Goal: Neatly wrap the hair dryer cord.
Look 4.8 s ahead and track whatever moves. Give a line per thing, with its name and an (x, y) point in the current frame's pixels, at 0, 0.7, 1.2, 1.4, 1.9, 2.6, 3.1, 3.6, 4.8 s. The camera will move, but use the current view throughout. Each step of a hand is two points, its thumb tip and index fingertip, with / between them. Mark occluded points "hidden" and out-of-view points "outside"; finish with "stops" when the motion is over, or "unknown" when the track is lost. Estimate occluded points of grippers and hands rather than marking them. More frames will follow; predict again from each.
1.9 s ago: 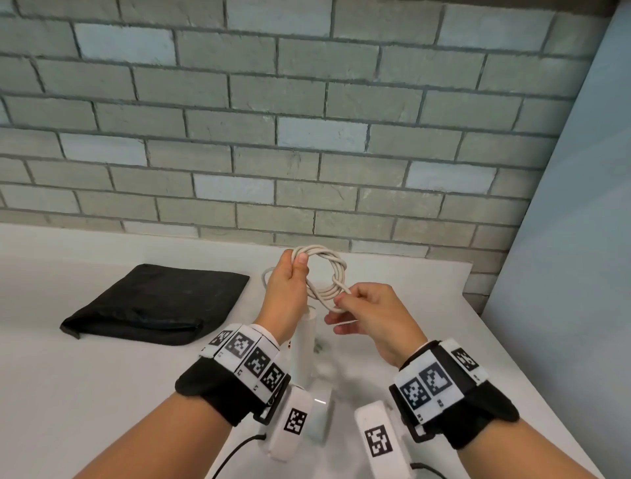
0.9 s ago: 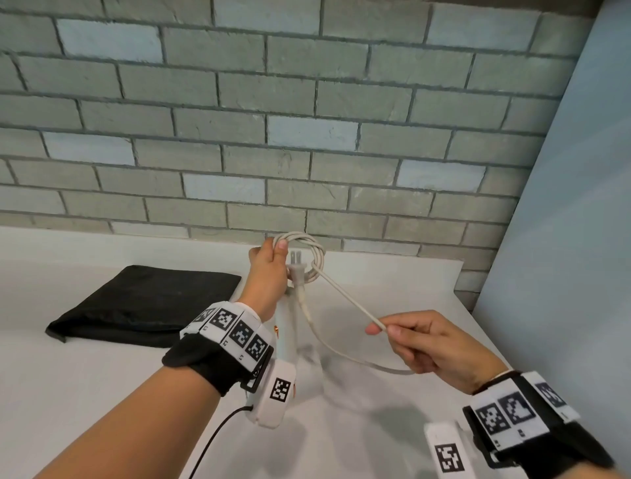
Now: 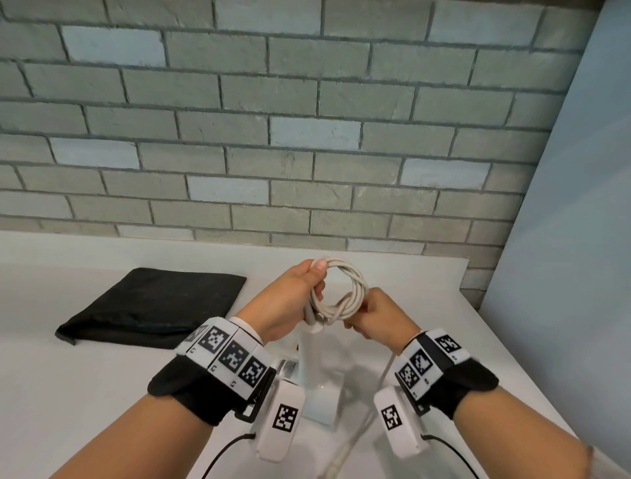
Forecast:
white hair dryer: (314, 383) (313, 381) (314, 382) (313, 383) (314, 382) (310, 381) (306, 378) stops
coiled white power cord: (338, 290) (339, 290) (338, 301) (333, 294) (350, 297) (342, 286) (342, 286) (331, 290) (333, 281)
left hand: (324, 259)/(326, 280) (325, 259)/(339, 270) (333, 255)/(338, 281) (349, 283)/(348, 283) (352, 282)/(341, 282) (337, 261)/(327, 270) (340, 265)/(327, 273) (326, 269)/(316, 280) (328, 261)/(318, 271)
right hand: (332, 312)/(338, 321) (334, 289)/(328, 290) (343, 278)/(345, 283) (341, 274)/(343, 275) (355, 293)/(360, 287) (389, 248)/(371, 252) (364, 199)/(370, 209) (384, 217)/(377, 217) (341, 294)/(337, 271)

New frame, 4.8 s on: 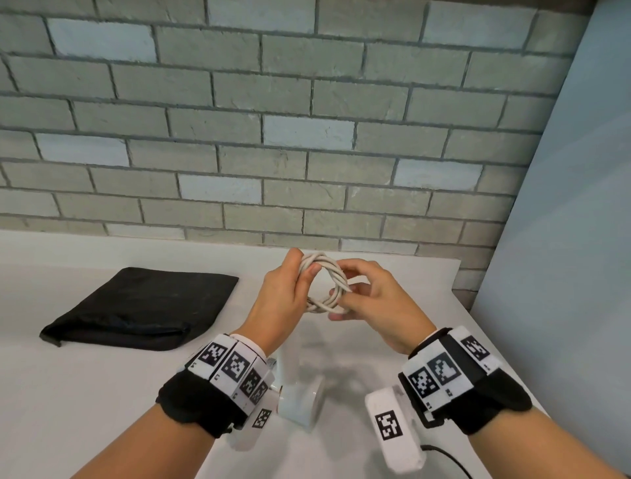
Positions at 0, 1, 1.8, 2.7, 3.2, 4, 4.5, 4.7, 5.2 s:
white hair dryer: (293, 382) (298, 380) (308, 386) (309, 389) (311, 391) (314, 392) (314, 397) (315, 397) (319, 391)
coiled white power cord: (324, 282) (327, 270) (334, 279) (327, 280) (332, 281) (338, 280) (342, 284) (345, 288) (343, 270)
left hand: (319, 262)/(310, 272) (309, 247)/(304, 261) (320, 253)/(321, 271) (313, 256)/(313, 276) (321, 260)/(315, 277) (329, 261)/(325, 276) (333, 263)/(328, 275) (334, 262)/(327, 275) (327, 250)/(330, 265)
right hand: (332, 296)/(329, 272) (389, 268)/(372, 275) (343, 299)/(331, 291) (351, 289)/(335, 284) (339, 280)/(332, 282) (341, 275)/(337, 267) (337, 306)/(337, 263) (341, 312)/(341, 292) (375, 276)/(375, 273)

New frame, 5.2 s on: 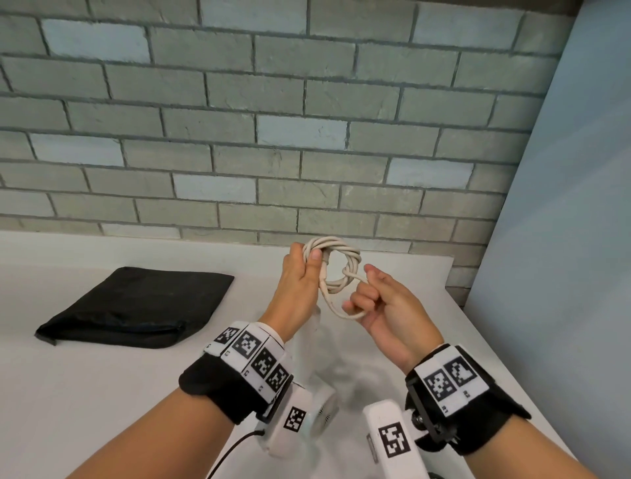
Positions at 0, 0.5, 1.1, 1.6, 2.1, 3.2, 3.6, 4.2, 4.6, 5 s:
white hair dryer: (310, 383) (308, 377) (317, 393) (319, 393) (320, 391) (319, 389) (313, 394) (307, 392) (310, 386) (300, 383)
coiled white power cord: (333, 266) (330, 267) (347, 290) (342, 284) (334, 281) (330, 280) (334, 278) (337, 277) (346, 280) (340, 282)
left hand: (318, 246)/(321, 261) (314, 242)/(315, 261) (336, 260)/(340, 279) (333, 257)/(343, 270) (330, 253)/(338, 268) (326, 255)/(340, 268) (330, 254)/(329, 269) (325, 265)/(322, 267) (346, 262)/(331, 274) (339, 270)/(341, 252)
right hand: (364, 271)/(364, 268) (352, 315)/(336, 318) (336, 274)/(338, 298) (342, 283)/(349, 267) (341, 279)/(333, 263) (341, 286)/(334, 283) (339, 279)/(332, 283) (352, 259)/(347, 270) (359, 239)/(363, 266) (362, 239)/(373, 271)

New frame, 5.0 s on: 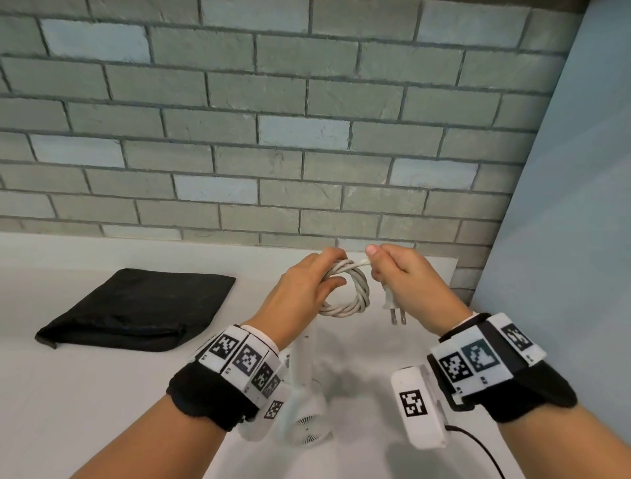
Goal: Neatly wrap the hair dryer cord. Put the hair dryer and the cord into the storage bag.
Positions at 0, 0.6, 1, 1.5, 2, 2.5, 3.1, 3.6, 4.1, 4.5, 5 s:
white hair dryer: (304, 392) (292, 379) (284, 375) (285, 378) (270, 385) (254, 391) (326, 369) (268, 390) stops
coiled white power cord: (344, 288) (337, 290) (330, 285) (324, 280) (313, 280) (269, 281) (272, 392) (264, 391) stops
black zippered storage bag: (142, 309) (142, 309) (142, 309) (142, 309) (142, 309) (142, 309) (142, 309) (131, 309) (126, 326) (150, 360) (173, 364)
left hand: (342, 275)/(344, 256) (329, 266)/(327, 277) (322, 259)/(316, 271) (315, 254)/(303, 269) (309, 254)/(306, 266) (255, 260)/(262, 268) (267, 385)/(261, 386) (163, 338)/(164, 319) (207, 327)/(206, 324) (201, 340)/(214, 350) (165, 370)/(169, 330)
right hand: (366, 243)/(378, 276) (357, 265)/(351, 265) (349, 258)/(321, 270) (344, 297)/(328, 269) (327, 316)/(335, 255) (272, 367)/(262, 335) (331, 375)/(305, 374) (294, 357)/(279, 344) (254, 330)/(245, 319) (255, 306)/(258, 308) (268, 375)/(259, 343)

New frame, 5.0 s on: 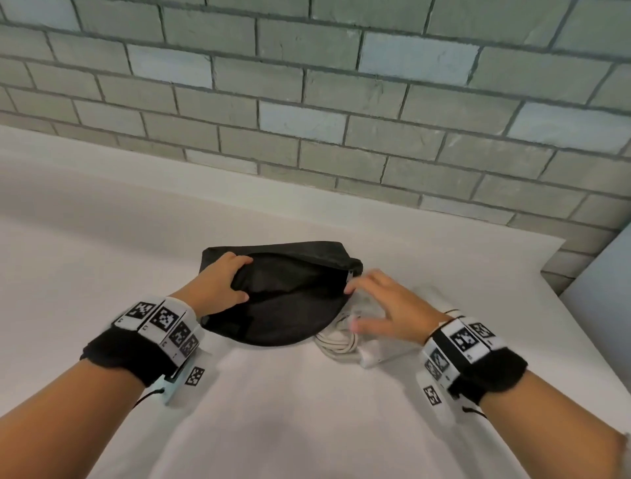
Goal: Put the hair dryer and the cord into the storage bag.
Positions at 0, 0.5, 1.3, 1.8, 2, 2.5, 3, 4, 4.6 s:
white hair dryer: (404, 338) (429, 325) (353, 313) (323, 312) (313, 314) (340, 312) (365, 310) hidden hidden
coiled white power cord: (337, 336) (339, 337) (301, 355) (286, 296) (283, 301) (284, 305) hidden hidden hidden
black zippered storage bag: (281, 291) (286, 290) (287, 288) (302, 286) (305, 282) (292, 282) (293, 297) (374, 312) (416, 321)
left hand: (249, 295)/(252, 259) (240, 296)/(264, 261) (262, 306)/(298, 253) (248, 307)/(290, 254) (249, 291)/(276, 242) (271, 305)/(285, 289) (250, 350)/(293, 322) (310, 317)/(315, 312) (405, 340)/(383, 344)
right hand: (351, 322)/(343, 288) (371, 354)/(345, 327) (364, 375)/(311, 353) (322, 319)/(293, 303) (317, 317)/(287, 285) (289, 308)/(289, 307) (294, 343)/(287, 324) (397, 338)/(405, 339) (391, 330)/(410, 341)

